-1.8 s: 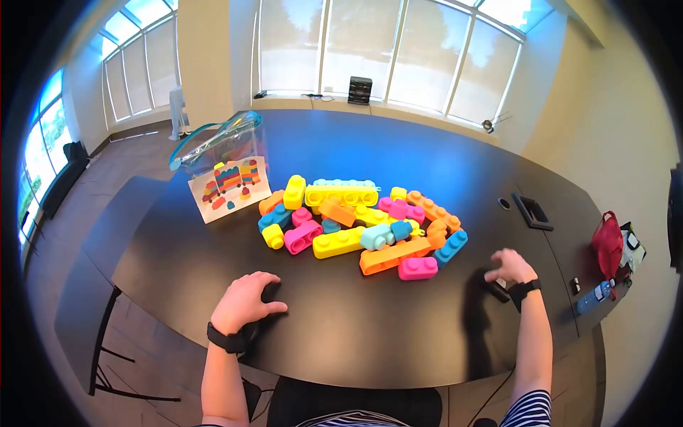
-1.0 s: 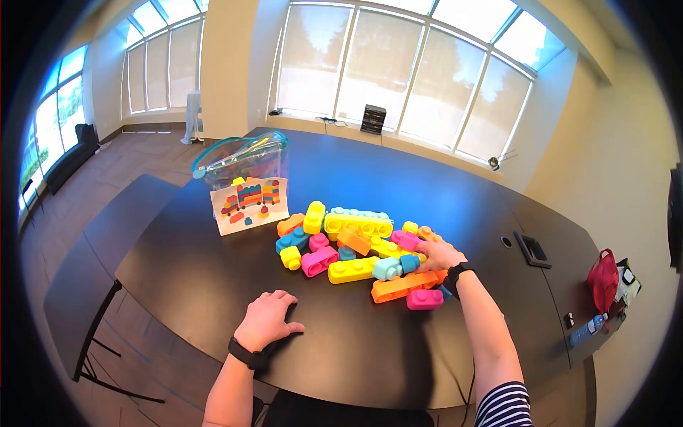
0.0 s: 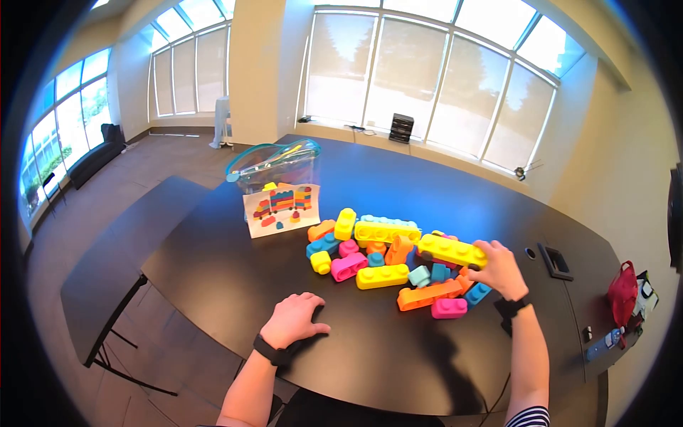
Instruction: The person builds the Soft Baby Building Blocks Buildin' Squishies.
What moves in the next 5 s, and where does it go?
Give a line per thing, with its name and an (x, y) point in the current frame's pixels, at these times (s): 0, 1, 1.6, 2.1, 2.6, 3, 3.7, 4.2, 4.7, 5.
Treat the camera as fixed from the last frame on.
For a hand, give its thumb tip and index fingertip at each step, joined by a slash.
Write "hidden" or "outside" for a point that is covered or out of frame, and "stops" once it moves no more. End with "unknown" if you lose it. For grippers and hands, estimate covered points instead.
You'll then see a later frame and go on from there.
yellow wheeled train base: (451, 252) (408, 343) (413, 343) (411, 343) (378, 345) (374, 346) (411, 345) stops
pink one-stud block: hidden (426, 256) (420, 249) (441, 271) (388, 332) (384, 335) stops
left hand: (329, 330)/(319, 305) (368, 355)/(370, 325) (367, 349)/(367, 339) (363, 343)/(363, 337) (362, 341)/(362, 335) (361, 340)/(361, 335) (368, 351)/(368, 319) (385, 356)/(385, 327) stops
right hand: (471, 271)/(476, 245) (448, 295)/(449, 276) (417, 262)/(422, 245) (434, 281)/(436, 254) (385, 344)/(384, 321) (381, 350)/(380, 325) (432, 304)/(434, 283) (461, 266)/(461, 256) (441, 267)/(445, 248) (448, 257)/(453, 241)

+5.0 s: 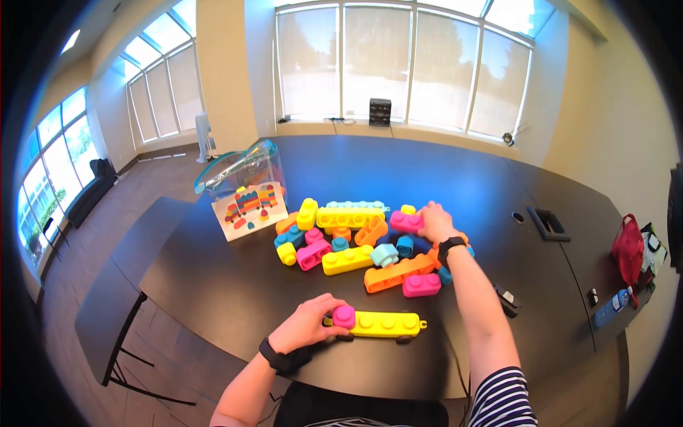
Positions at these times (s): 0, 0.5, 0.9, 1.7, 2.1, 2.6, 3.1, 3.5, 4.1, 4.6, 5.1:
yellow wheeled train base: (380, 325) (380, 329) (372, 333) (365, 334) (362, 333) (363, 333) (364, 333) (367, 333) (369, 333) (369, 335) (376, 336)
pink three-stud block: (409, 222) (395, 311) (384, 319) (376, 319) (375, 320) (376, 320) (376, 321) (381, 321) (382, 320) (382, 320) (387, 322)
yellow one-stud block: (286, 253) (286, 253) (286, 253) (286, 253) (286, 253) (288, 256) (333, 298) (354, 307) (359, 310) stops
left hand: (350, 333)/(346, 307) (347, 333)/(345, 307) (347, 334)/(345, 307) (350, 331)/(348, 307) (332, 310)/(334, 286) (277, 259)/(293, 247) (337, 311)/(337, 285) (355, 324)/(361, 294) (360, 327)/(368, 297) stops
right hand: (420, 231)/(422, 214) (408, 327)/(403, 300) (397, 335)/(392, 306) (392, 336)/(388, 310) (391, 335)/(387, 309) unknown

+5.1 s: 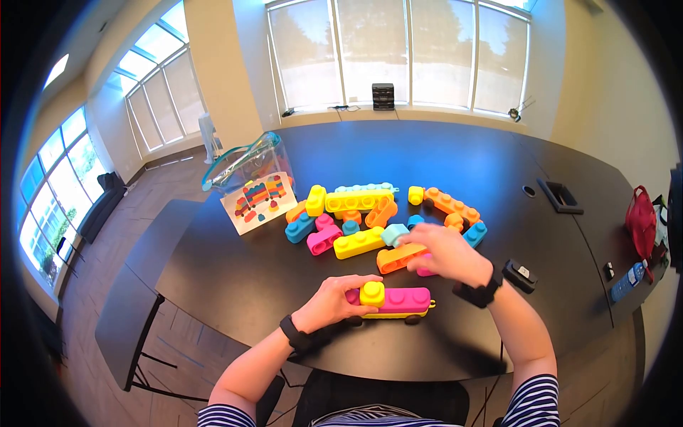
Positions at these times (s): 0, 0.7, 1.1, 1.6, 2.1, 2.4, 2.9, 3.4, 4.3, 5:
light blue two-stud block: (395, 235) (398, 225) (415, 282) (409, 291) (399, 295) (398, 295) (413, 293) (413, 293) (414, 293) (420, 293)
orange one-stud block: (352, 217) (352, 217) (352, 217) (352, 217) (352, 217) (352, 217) (352, 217) (353, 215) (398, 282) (401, 287)
left hand: (375, 309)/(381, 279) (376, 310)/(383, 279) (376, 315)/(374, 283) (375, 316)/(373, 285) (375, 315)/(372, 285) (374, 316)/(370, 284) (345, 219)/(344, 213) (353, 216)/(347, 207) (398, 289)/(411, 268) (401, 305)/(418, 274)
right hand: (412, 265)/(402, 242) (400, 233)/(400, 215) (416, 290)/(424, 270) (406, 313)/(409, 263) (400, 325)/(394, 280) (400, 328)/(394, 280) (440, 281)/(446, 245) (433, 294)/(434, 265) (420, 309)/(419, 277) (419, 309)/(419, 276)

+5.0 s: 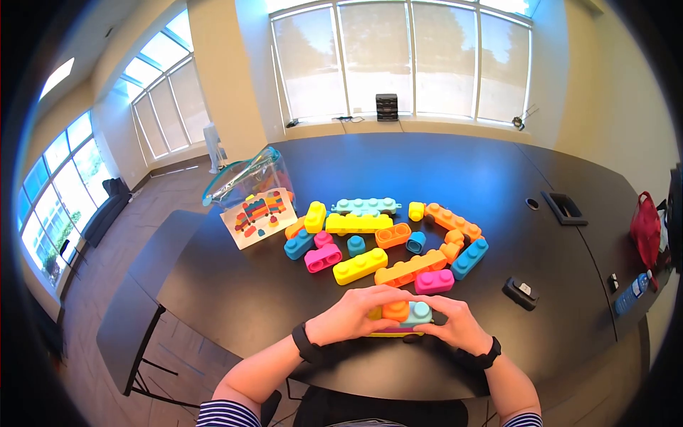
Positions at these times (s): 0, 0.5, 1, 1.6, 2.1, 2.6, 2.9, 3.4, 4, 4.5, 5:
yellow wheeled train base: (388, 334) (387, 335) (381, 335) (382, 334) (383, 332) (393, 335) (395, 336) (391, 337) (388, 338) (367, 337) (340, 332)
pink three-stud block: (393, 330) (392, 331) (389, 331) (390, 330) (393, 329) (401, 331) (403, 330) (399, 331) (397, 332) (370, 332) (346, 329)
yellow one-stud block: (375, 314) (372, 312) (368, 315) (369, 314) (369, 314) (369, 313) (372, 314) (370, 314) (369, 314) (339, 314) (313, 315)
light blue two-stud block: (416, 314) (415, 315) (414, 315) (415, 314) (414, 314) (414, 315) (415, 315) (409, 320) (401, 325) (375, 326) (347, 322)
orange one-stud block: (396, 309) (393, 311) (394, 308) (395, 307) (394, 307) (395, 308) (397, 307) (395, 307) (393, 308) (365, 309) (336, 310)
orange one-stud block: (449, 252) (449, 252) (449, 252) (449, 252) (449, 252) (448, 249) (448, 250) (428, 303) (418, 310) (390, 310) (361, 311)
yellow two-stud block: (315, 217) (315, 217) (315, 217) (360, 225) (348, 229) stops
yellow four-stud block: (359, 223) (359, 223) (359, 223) (391, 229) (383, 230) stops
left hand: (396, 326)/(414, 296) (394, 326)/(412, 295) (320, 215)/(306, 197) (353, 240)/(352, 218) (345, 231)/(345, 216) (380, 339)/(386, 288) (386, 335)/(386, 302) (382, 334)/(378, 307) (380, 336)/(377, 306) (345, 340)/(344, 306) (320, 332)/(317, 311)
right hand: (415, 329)/(415, 297) (414, 331)/(413, 297) (415, 332)/(414, 297) (416, 332)/(416, 298) (422, 327)/(421, 290) (449, 249)/(446, 243) (447, 248)/(447, 244) (429, 318)/(430, 285) (417, 324)/(414, 293) (411, 251)/(409, 235) (295, 242)/(294, 223)

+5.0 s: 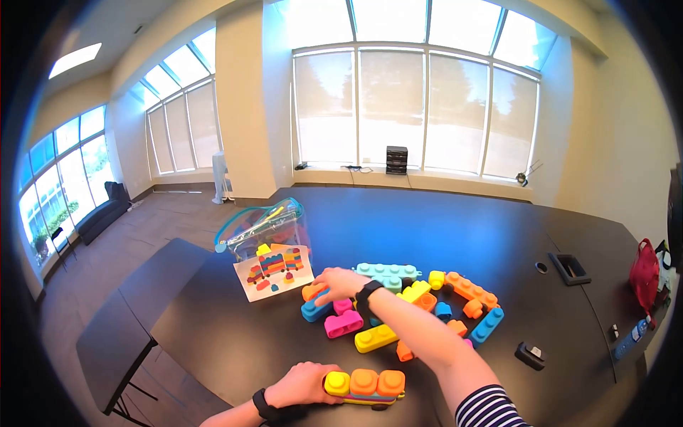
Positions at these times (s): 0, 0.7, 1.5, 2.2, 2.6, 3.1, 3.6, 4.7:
yellow wheeled train base: (367, 401) (330, 392) (327, 293) (350, 288) stops
pink three-stud block: (371, 398) (333, 388) (334, 284) (359, 279) stops
yellow one-stud block: (337, 383) (299, 373) (310, 277) (338, 272) stops
light blue two-stud block: (376, 393) (336, 385) (337, 274) (363, 270) stops
orange one-stud block: (364, 381) (324, 370) (325, 262) (353, 258) stops
orange one-stud block: (391, 382) (351, 371) (343, 257) (370, 253) stops
light blue wheeled train base: (386, 271) (386, 271) (392, 276) (403, 260) (437, 309) (392, 401) (399, 391) (401, 397)
orange four-stud block: (408, 349) (408, 349) (408, 349) (408, 349) (408, 349) (408, 349) (408, 349) (452, 366)
yellow four-stud block: (413, 291) (430, 295) hidden hidden hidden (449, 315) stops
orange two-stud block: (314, 291) (341, 314) (363, 315) stops
teal four-stud block: (317, 307) (353, 327) (379, 323) stops
left hand: (344, 401)/(340, 379) (308, 391)/(306, 370) (318, 296)/(311, 279) (345, 286)/(335, 261) (285, 283)/(277, 266) (374, 419)/(377, 381) (373, 404)/(368, 372) (374, 410)/(371, 379)
right hand: (316, 306)/(313, 285) (345, 335)/(335, 310) (403, 283)/(401, 270) (421, 269)/(418, 262) (457, 333)/(450, 308) (408, 414)/(406, 387) (432, 375)/(440, 366) (455, 357)/(447, 343)

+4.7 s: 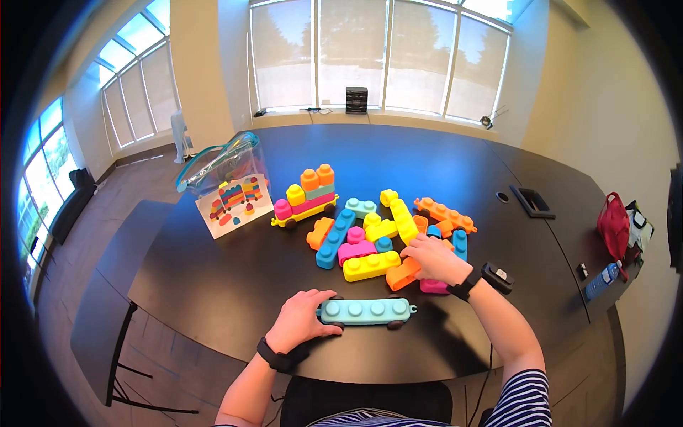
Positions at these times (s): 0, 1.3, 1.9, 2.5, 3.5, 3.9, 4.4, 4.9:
light blue wheeled train base: (365, 312) (349, 322) (351, 323) (359, 322) stops
orange four-stud block: (410, 271) (343, 305) (337, 310) (353, 307) (357, 309) (353, 310) (352, 319) (352, 322)
teal one-stud block: (383, 246) (383, 246) (383, 246) (383, 246) (383, 246) (383, 244) (328, 301) (326, 302)
left hand: (341, 330)/(334, 296) (337, 333)/(330, 298) (342, 324)/(338, 286) (334, 319)/(333, 292) (333, 331)/(330, 297) (330, 320)/(325, 292) stops
right hand: (417, 273)/(407, 258) (363, 315)/(344, 296) (360, 321)/(341, 297) (387, 315)/(386, 296) (391, 245)/(390, 239) (384, 247)/(384, 236) (330, 305)/(330, 289) (329, 309)/(327, 292)

